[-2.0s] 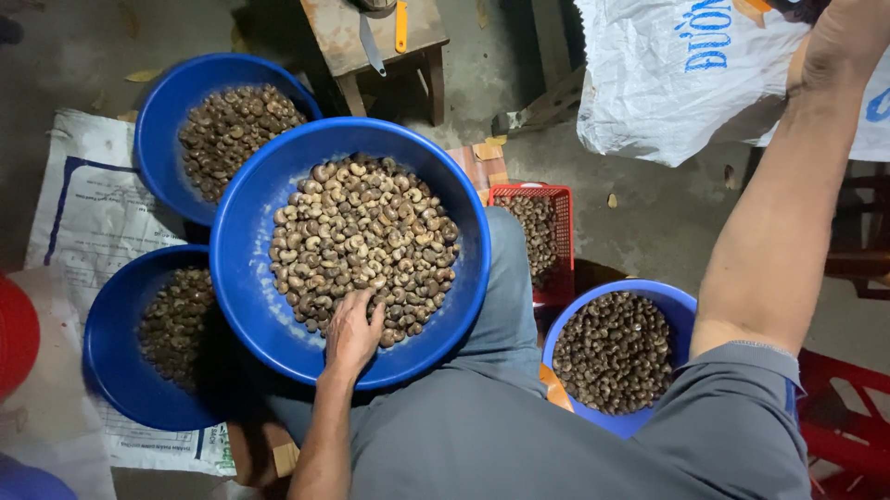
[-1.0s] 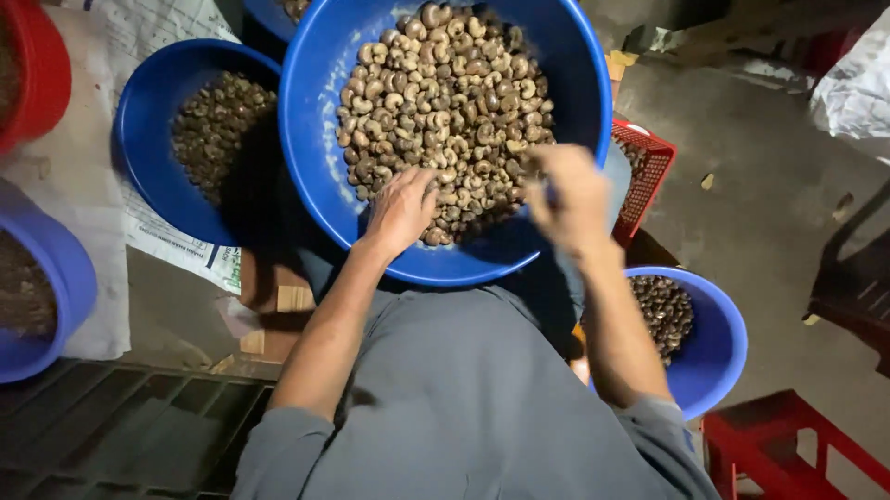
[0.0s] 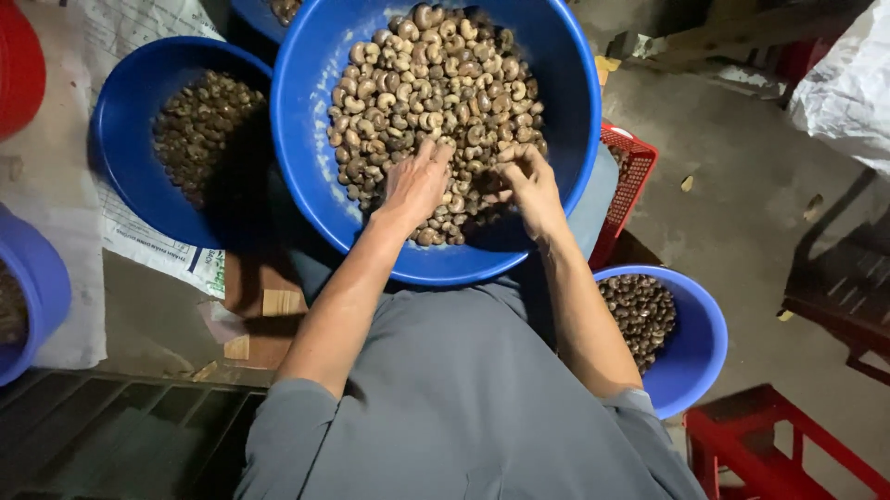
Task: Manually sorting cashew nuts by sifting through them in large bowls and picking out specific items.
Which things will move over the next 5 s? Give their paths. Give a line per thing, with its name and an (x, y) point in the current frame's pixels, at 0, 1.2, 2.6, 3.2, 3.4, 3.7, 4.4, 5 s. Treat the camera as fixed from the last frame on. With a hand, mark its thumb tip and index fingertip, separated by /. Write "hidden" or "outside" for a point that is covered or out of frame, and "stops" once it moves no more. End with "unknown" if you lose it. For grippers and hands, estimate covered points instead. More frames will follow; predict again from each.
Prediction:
left hand: (441, 173)/(447, 153) (455, 157)/(439, 145) (468, 191)/(456, 182) (454, 137)/(458, 157) (457, 143)/(455, 154) (468, 155)/(464, 139) (456, 165)/(449, 148) (439, 143)/(432, 148)
right hand: (496, 165)/(499, 159) (521, 135)/(515, 153) (545, 120)/(535, 136) (490, 157)/(500, 150) (506, 141)/(514, 139) (496, 155)/(500, 141) (478, 157)/(480, 153) (479, 158)/(479, 151)

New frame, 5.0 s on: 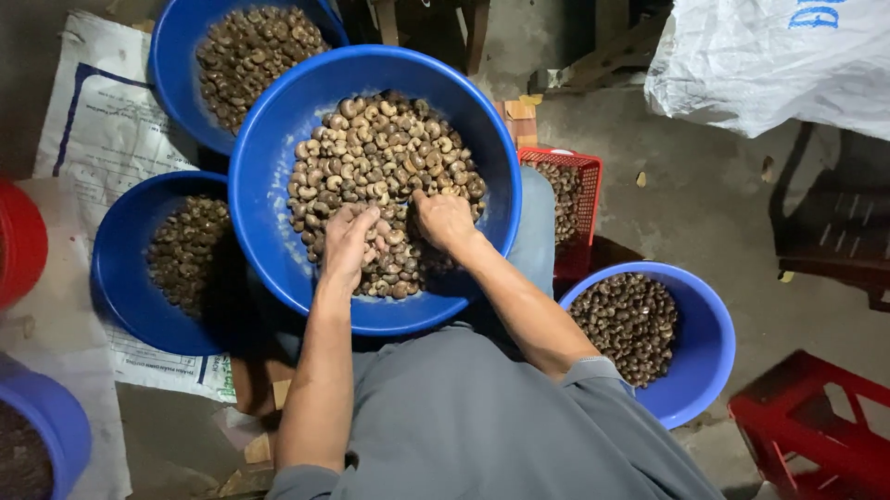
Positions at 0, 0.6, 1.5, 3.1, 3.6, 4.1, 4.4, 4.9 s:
handful of cashew nuts: hidden (403, 229) (616, 268) hidden hidden hidden hidden hidden
left hand: (374, 207)/(371, 213) (389, 209)/(384, 201) (423, 246)/(421, 236) unknown
right hand: (424, 208)/(423, 202) (401, 194)/(394, 211) (628, 252)/(619, 252) (527, 163)/(560, 139) (526, 162)/(553, 138) (524, 162)/(550, 138) (521, 162)/(542, 136) (515, 162)/(533, 138)

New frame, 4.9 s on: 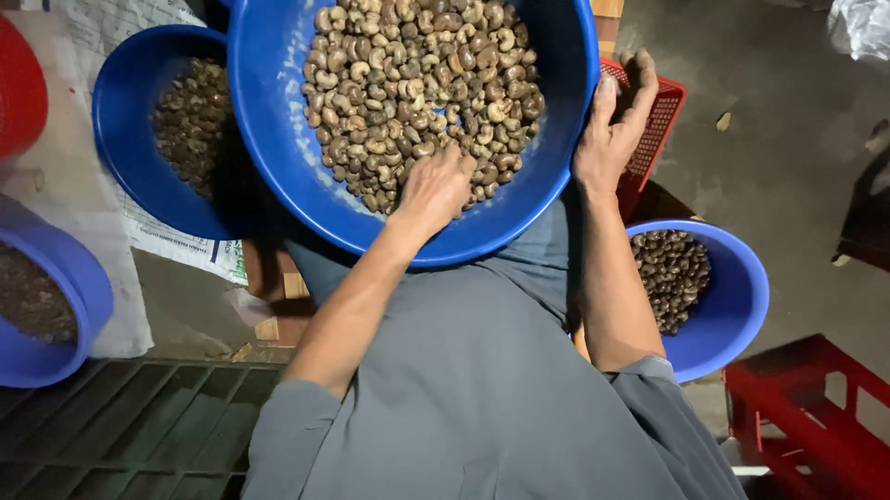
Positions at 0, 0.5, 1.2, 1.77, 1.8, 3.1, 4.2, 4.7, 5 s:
handful of cashew nuts: hidden hidden hidden (531, 143) (529, 145) (555, 121) (509, 131) hidden hidden
left hand: (455, 179)/(460, 166) (410, 158)/(429, 149) (435, 169)/(439, 164) (467, 183)/(468, 180) (470, 184)/(470, 175) (480, 160)/(488, 137) (462, 169)/(463, 153) (472, 170)/(468, 157) (470, 170)/(459, 159)
right hand: (606, 83)/(637, 54) (489, 164)/(488, 156) (477, 175)/(477, 160) (528, 100)/(526, 100) (519, 108)/(519, 106) (580, 64)/(556, 86) (505, 106)/(500, 108) (497, 100)/(501, 113) (487, 135)/(493, 123)

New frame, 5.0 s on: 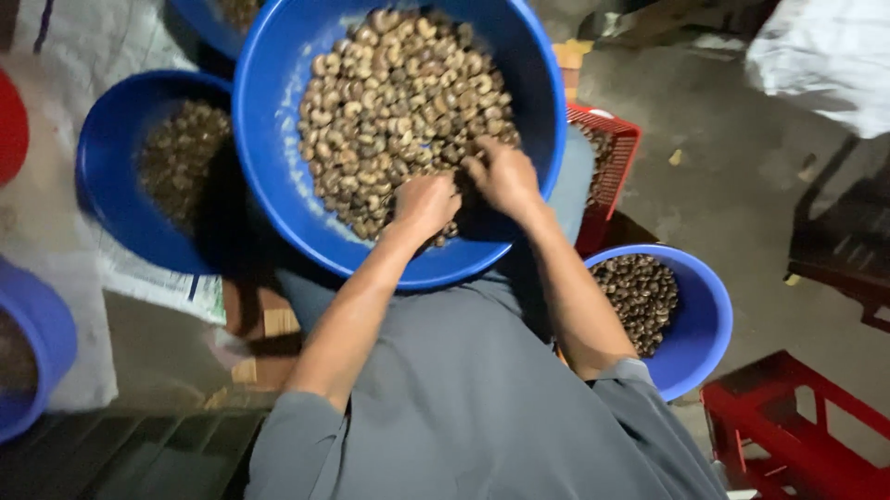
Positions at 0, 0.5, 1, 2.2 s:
left hand: (454, 197)/(444, 187) (438, 168)/(439, 174) (404, 139)/(410, 146) (455, 183)/(466, 162)
right hand: (470, 164)/(475, 154) (476, 180)/(470, 172) (449, 182)/(454, 184) (655, 179)/(628, 188)

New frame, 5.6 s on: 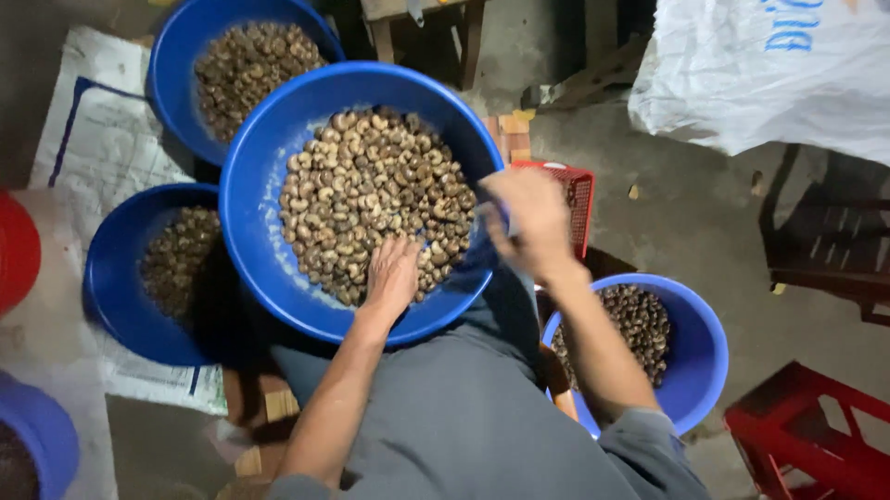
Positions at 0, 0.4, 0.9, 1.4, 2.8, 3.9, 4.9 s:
left hand: (414, 264)/(417, 249) (407, 249)/(407, 240) (405, 243)/(407, 236) (399, 242)/(405, 233) (405, 245)/(397, 249) (372, 221)/(378, 224) (415, 264)/(409, 257)
right hand: (501, 213)/(499, 174) (441, 281)/(448, 256) (460, 220)/(457, 209) (450, 199)/(446, 184) (448, 192)/(441, 194) (409, 237)/(425, 232) (427, 238)/(427, 236)

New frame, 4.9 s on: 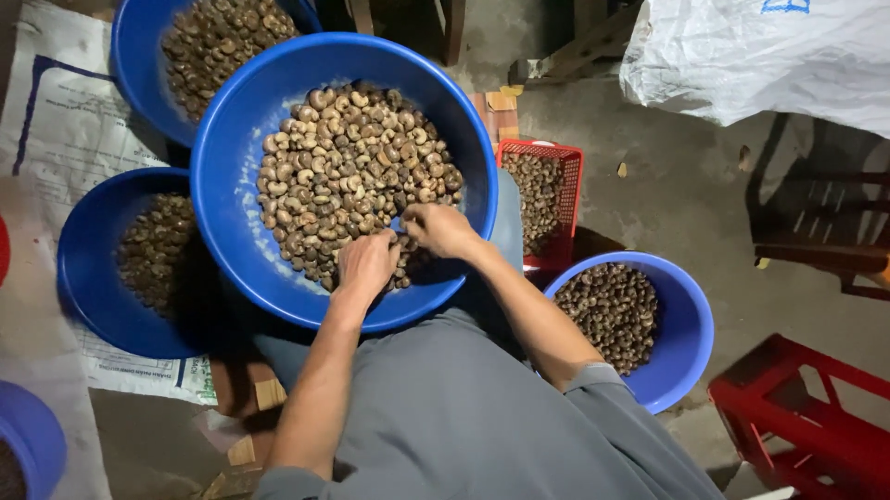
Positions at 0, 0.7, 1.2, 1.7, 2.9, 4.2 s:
left hand: (397, 249)/(391, 243) (386, 247)/(374, 239) (380, 231)/(375, 233) (372, 227)/(368, 237) (388, 224)/(393, 221) (372, 208)/(382, 211)
right hand: (408, 223)/(408, 220) (415, 240)/(411, 231) (411, 244)/(409, 229) (423, 209)/(425, 195) (421, 197)/(426, 192) (408, 190)/(405, 186)

